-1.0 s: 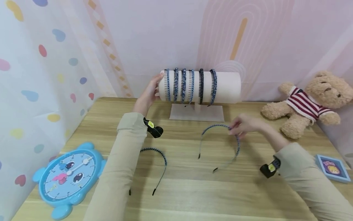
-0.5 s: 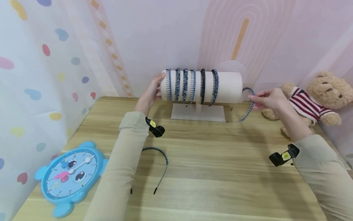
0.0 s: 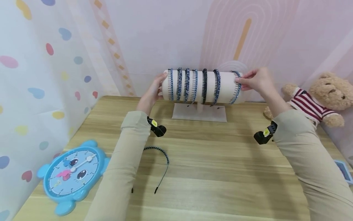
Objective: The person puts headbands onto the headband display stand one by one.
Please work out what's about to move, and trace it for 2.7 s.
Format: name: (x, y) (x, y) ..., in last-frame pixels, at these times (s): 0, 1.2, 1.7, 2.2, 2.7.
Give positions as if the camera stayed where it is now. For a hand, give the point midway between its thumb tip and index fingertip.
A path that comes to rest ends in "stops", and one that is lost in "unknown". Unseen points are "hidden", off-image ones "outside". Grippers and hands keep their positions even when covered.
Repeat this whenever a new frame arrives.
blue toothed headband: (238, 87) (226, 87) stops
thin teal and black headband: (158, 149) (158, 149) (157, 149) (197, 133) (258, 103)
right hand: (230, 79) (210, 123) (153, 150) (196, 136) (249, 106)

